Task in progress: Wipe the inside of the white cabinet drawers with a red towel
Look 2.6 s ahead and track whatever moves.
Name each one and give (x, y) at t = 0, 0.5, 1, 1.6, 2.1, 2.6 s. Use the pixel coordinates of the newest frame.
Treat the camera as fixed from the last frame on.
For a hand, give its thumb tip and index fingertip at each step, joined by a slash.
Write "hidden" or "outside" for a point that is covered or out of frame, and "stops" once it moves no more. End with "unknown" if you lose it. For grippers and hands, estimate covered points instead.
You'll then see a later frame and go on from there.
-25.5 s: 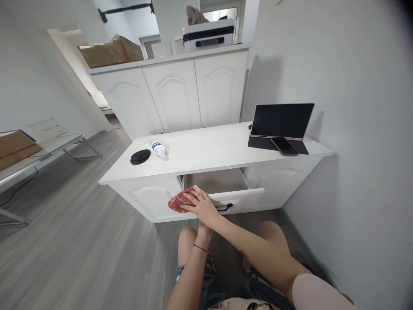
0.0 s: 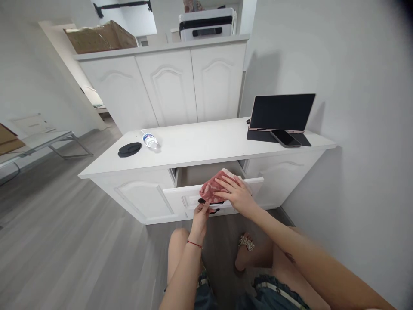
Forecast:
red towel: (216, 185) (238, 182) (245, 193) (224, 206) (186, 205) (199, 191)
left hand: (210, 201)/(209, 207) (210, 197)/(206, 206) (209, 198)/(207, 206) (209, 203)/(208, 205) (193, 244)/(193, 246) (199, 227)/(198, 229)
right hand: (223, 194)/(215, 194) (246, 192)/(234, 189) (244, 202)/(240, 192) (219, 206)/(226, 201) (189, 202)/(191, 200) (204, 188)/(204, 183)

